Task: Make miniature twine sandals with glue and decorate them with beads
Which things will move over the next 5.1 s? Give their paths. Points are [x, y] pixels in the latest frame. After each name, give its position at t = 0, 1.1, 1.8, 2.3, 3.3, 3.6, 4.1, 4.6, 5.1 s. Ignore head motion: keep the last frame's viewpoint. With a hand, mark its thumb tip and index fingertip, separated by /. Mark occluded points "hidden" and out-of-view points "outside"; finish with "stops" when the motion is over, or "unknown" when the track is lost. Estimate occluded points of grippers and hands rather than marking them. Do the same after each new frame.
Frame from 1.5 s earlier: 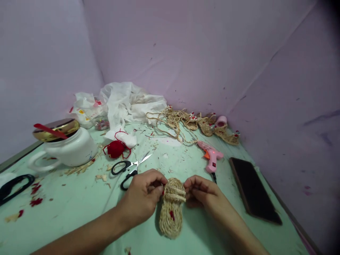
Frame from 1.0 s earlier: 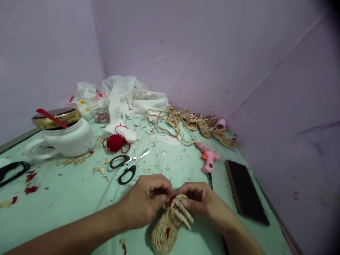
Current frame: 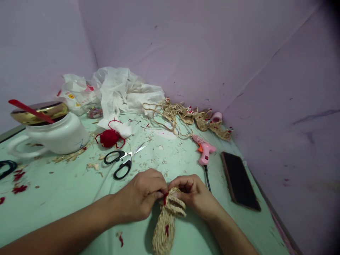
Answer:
miniature twine sandal with red yarn bits: [167, 222] [155, 205] [159, 201] [158, 202] [159, 199] [163, 191] [159, 186] stops
left hand: [161, 192]/[164, 202] [157, 180]/[159, 182] [166, 184]/[163, 177] [162, 181]/[154, 189] [154, 179]/[161, 180] [157, 176]/[155, 171] [152, 180]/[153, 172] [151, 179]/[154, 165] [154, 171]/[151, 179]
right hand: [168, 197]/[167, 193] [176, 183]/[171, 175] [170, 196]/[170, 184] [165, 210]/[165, 182] [165, 202]/[164, 186] [169, 194]/[163, 176] [167, 197]/[166, 174] [179, 172]/[179, 173] [175, 173]/[172, 175]

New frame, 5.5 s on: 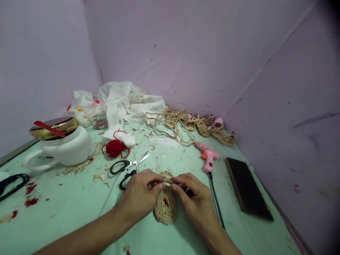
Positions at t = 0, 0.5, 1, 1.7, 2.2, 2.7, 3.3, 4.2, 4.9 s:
left hand: [162, 184]/[164, 186] [162, 183]/[161, 187] [147, 168]/[146, 176] [146, 166]/[138, 187] [150, 176]/[142, 193] [149, 169]/[147, 184] [161, 183]/[165, 175] [163, 183]/[168, 179] [158, 180]/[156, 182]
right hand: [174, 185]/[170, 182] [172, 187]/[169, 181] [198, 174]/[200, 190] [199, 169]/[193, 176] [187, 177]/[189, 177] [191, 170]/[185, 172] [177, 185]/[177, 173] [173, 187]/[172, 179] [179, 190]/[181, 187]

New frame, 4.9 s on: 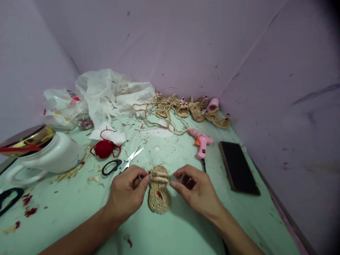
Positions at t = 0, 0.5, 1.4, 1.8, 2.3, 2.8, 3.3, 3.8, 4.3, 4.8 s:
miniature twine sandal with red yarn bits: [159, 190] [159, 178] [158, 181] stops
left hand: [149, 177]/[147, 178] [149, 185]/[151, 182] [150, 188]/[152, 188] [149, 189]/[152, 190] [149, 189]/[151, 191] [148, 188]/[151, 186] [149, 188]/[151, 193] [151, 188]/[151, 195] [150, 189]/[152, 195] [145, 177]/[145, 184]
right hand: [170, 184]/[172, 180] [168, 190]/[164, 181] [167, 188]/[162, 185] [167, 188]/[162, 185] [167, 189]/[162, 185] [169, 184]/[162, 183] [167, 186]/[161, 189] [168, 186]/[161, 190] [168, 187]/[162, 189] [176, 179]/[174, 180]

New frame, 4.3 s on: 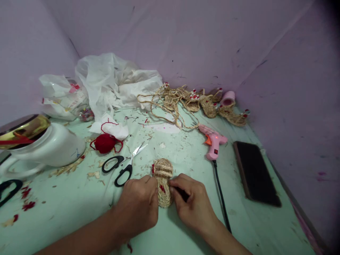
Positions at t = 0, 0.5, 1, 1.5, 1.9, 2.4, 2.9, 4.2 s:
left hand: [154, 190]/[155, 197] [148, 178]/[148, 185] [145, 178]/[141, 190] [144, 172]/[141, 181] [154, 174]/[158, 162] [156, 172]/[161, 162] [156, 174]/[161, 164] [156, 173]/[159, 174]
right hand: [174, 189]/[166, 192] [183, 181]/[181, 183] [187, 177]/[184, 177] [189, 177]/[187, 171] [174, 179]/[173, 165] [169, 175]/[165, 162] [173, 179]/[171, 167] [176, 181]/[171, 179]

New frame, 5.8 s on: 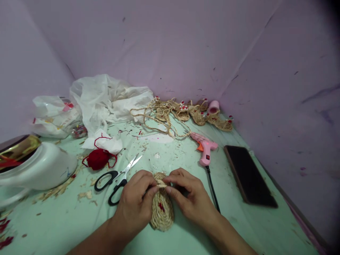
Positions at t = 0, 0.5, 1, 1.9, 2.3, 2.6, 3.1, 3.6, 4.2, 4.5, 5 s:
miniature twine sandal with red yarn bits: [161, 202] [160, 201] [157, 205] [163, 194] [166, 188] [164, 186] [160, 196] [157, 207] [159, 215] [162, 218] [169, 194]
left hand: [154, 186]/[157, 192] [148, 179]/[151, 181] [147, 197]/[154, 191] [151, 206]/[156, 184] [151, 198]/[147, 194] [147, 189]/[144, 191] [152, 196]/[151, 189] [152, 212]/[161, 213] [148, 209]/[160, 217] [152, 209]/[158, 212] [148, 199]/[152, 201]
right hand: [168, 188]/[161, 183] [170, 188]/[167, 184] [164, 195]/[159, 189] unknown

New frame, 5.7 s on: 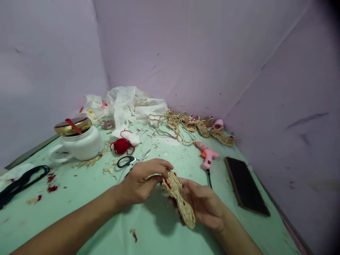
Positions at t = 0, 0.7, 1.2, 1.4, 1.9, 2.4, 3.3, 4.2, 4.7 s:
miniature twine sandal with red yarn bits: [179, 198] [180, 178] [172, 176] [166, 176] [173, 181] [176, 178] [172, 184] [170, 189] [168, 195]
black-handled scissors: [135, 160] [135, 162] [156, 164] [153, 162] [155, 162] [158, 177] [158, 177] [159, 180] hidden
left hand: [161, 175]/[170, 180] [130, 170]/[132, 166] [167, 175]/[157, 162] [161, 171]/[155, 160] [160, 171]/[158, 161] [153, 190]/[164, 171] [148, 190]/[163, 167] [147, 196]/[164, 177] unknown
right hand: [190, 180]/[170, 185] [182, 176]/[185, 163] [182, 179]/[180, 163] [182, 173]/[178, 162] [183, 189]/[180, 161] [180, 187]/[180, 162] [172, 198]/[173, 168] [169, 203]/[169, 176] [168, 213]/[165, 187]

